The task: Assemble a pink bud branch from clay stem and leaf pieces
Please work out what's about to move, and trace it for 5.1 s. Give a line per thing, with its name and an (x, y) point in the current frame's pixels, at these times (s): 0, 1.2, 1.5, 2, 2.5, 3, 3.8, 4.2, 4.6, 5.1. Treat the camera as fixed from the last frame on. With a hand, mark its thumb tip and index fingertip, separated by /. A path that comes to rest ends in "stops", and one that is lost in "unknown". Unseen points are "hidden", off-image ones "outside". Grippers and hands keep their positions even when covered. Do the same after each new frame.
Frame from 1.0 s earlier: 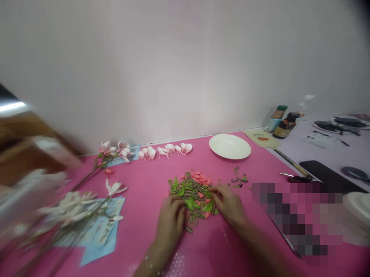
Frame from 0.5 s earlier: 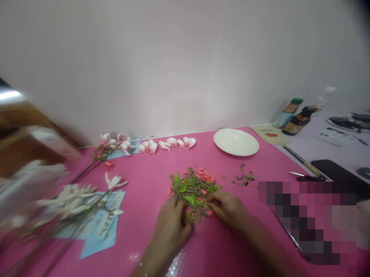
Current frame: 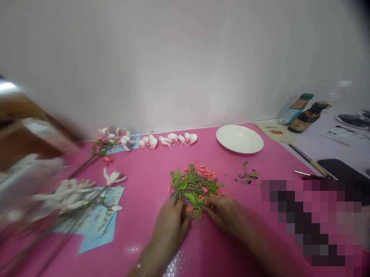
small clay stem with green sprig: hidden hidden hidden (181, 200) (180, 200) (178, 198) (194, 205) (183, 199) (189, 199) (193, 205)
left hand: (186, 216)/(189, 214) (194, 206)/(196, 209) (187, 201)/(184, 202) (181, 201)/(186, 197) (181, 200)/(185, 200) (180, 198)/(182, 199) (196, 207)/(195, 201) (184, 202)/(187, 196) (187, 205)/(192, 197) (193, 207)/(194, 204)
right hand: (210, 207)/(210, 212) (199, 207)/(199, 210) (207, 197)/(209, 203) (209, 194)/(213, 201) (209, 197)/(209, 197) (212, 195)/(210, 197) (200, 207)/(195, 202) (207, 194)/(205, 191) (201, 191)/(200, 191) (196, 203)/(200, 219)

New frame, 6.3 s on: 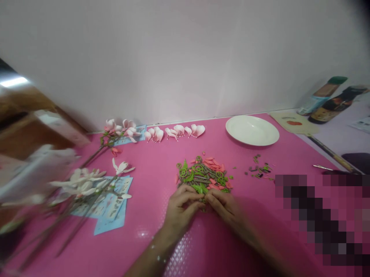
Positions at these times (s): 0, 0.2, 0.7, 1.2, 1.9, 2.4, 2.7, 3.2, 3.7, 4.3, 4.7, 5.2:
small clay stem with green sprig: (203, 200) (205, 202) (202, 200) (203, 201) (203, 202) (204, 199) (203, 199) (203, 201) (206, 201) (188, 190) (169, 182) (171, 182)
left hand: (205, 202)/(205, 198) (207, 205)/(208, 204) (202, 203)/(205, 205) (208, 204)/(202, 205) (207, 204)/(204, 209) (205, 200)/(203, 200) (205, 201)/(201, 199) (204, 203)/(204, 208) (204, 204)/(206, 204) (191, 190)/(187, 188) (170, 181)/(166, 181) (171, 180)/(168, 181)
right hand: (207, 195)/(212, 211) (203, 200)/(213, 217) (203, 199)/(209, 215) (204, 205)/(204, 213) (204, 207)/(204, 211) (205, 204)/(208, 209) (206, 205)/(207, 208) (206, 206)/(206, 210) (210, 205)/(209, 209) (227, 184)/(227, 193) (224, 191)/(223, 195) (216, 199)/(216, 206)

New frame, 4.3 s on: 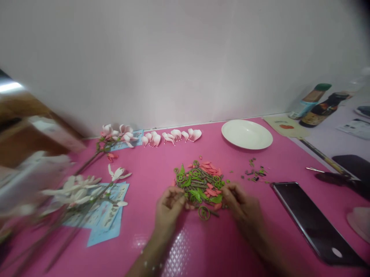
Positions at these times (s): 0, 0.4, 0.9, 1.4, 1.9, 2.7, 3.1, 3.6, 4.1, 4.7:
small clay stem with green sprig: (185, 196) (165, 188) (167, 188) (186, 194) (189, 195) (195, 198) (199, 202) (202, 206) (201, 205) (201, 209)
left hand: (187, 196)/(184, 194) (166, 187)/(162, 187) (168, 186)/(164, 187) (185, 200)/(189, 199) (189, 202)/(194, 198) (193, 200)/(196, 200) (199, 203)/(197, 210) (202, 206)/(200, 212) (201, 207)/(199, 205) (199, 210)/(200, 211)
right hand: (223, 189)/(223, 198) (221, 196)/(220, 200) (213, 204)/(213, 211) (220, 189)/(214, 181) (209, 190)/(207, 181) (208, 194)/(205, 193) (207, 200)/(200, 197) (207, 203)/(203, 202) (204, 205)/(203, 204) (204, 210)/(206, 212)

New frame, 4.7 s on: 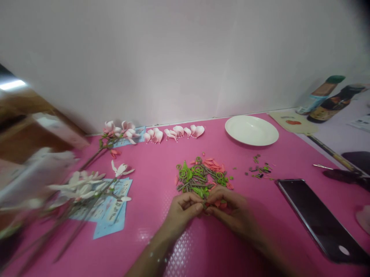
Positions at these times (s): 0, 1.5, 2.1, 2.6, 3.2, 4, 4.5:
small clay stem with green sprig: (204, 205) (202, 208) (202, 208) (200, 206) (174, 185) (177, 185) (179, 185)
pink clay bud: (217, 204) (202, 205) (202, 205) (200, 202) (170, 181) (174, 181) (176, 181)
left hand: (203, 206)/(203, 207) (202, 208)/(200, 208) (201, 208)/(202, 207) (197, 204)/(199, 203) (171, 182)/(171, 187) (175, 182)/(174, 188) (177, 182)/(177, 187)
right hand: (207, 206)/(210, 208) (204, 212)/(204, 215) (205, 212)/(206, 214) (206, 210)/(206, 208) (227, 183)/(223, 182) (212, 192)/(209, 187) (213, 190)/(211, 188)

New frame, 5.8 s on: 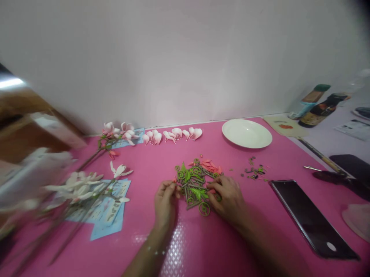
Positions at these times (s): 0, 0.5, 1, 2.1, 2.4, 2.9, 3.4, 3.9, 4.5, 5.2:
small clay stem with green sprig: (176, 185) (182, 187) (199, 194) (201, 199) (202, 200) (202, 201) (202, 197) (204, 197) (202, 200) (195, 201)
left hand: (176, 184)/(174, 186) (182, 186)/(180, 189) (199, 195)/(197, 194) (202, 199)/(198, 208) (202, 200)/(198, 208) (203, 201)/(199, 209) (198, 198)/(196, 207) (202, 200)/(200, 199) (203, 202)/(200, 205) (196, 198)/(194, 201)
right hand: (211, 190)/(208, 188) (207, 191)/(207, 190) (209, 194)/(206, 193) (206, 198)/(205, 201) (206, 199)/(205, 201) (206, 200)/(205, 204) (210, 195)/(212, 200) (211, 193)/(213, 201) (207, 198)/(206, 202) (230, 178)/(225, 181)

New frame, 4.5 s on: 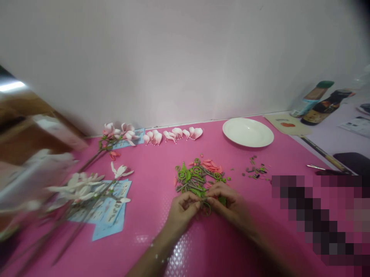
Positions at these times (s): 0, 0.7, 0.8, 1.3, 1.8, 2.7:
small clay stem with green sprig: (203, 200) (196, 201) (195, 200) (192, 192) (193, 192) (182, 190)
left hand: (203, 202)/(201, 205) (197, 199)/(195, 202) (195, 196)/(195, 198) (191, 191)/(194, 188) (193, 192)/(192, 189) (182, 188)/(182, 186)
right hand: (208, 198)/(207, 202) (231, 178)/(226, 181) (233, 176)/(230, 175) (224, 184)/(221, 186) (217, 184)/(214, 185) (231, 182)/(225, 177)

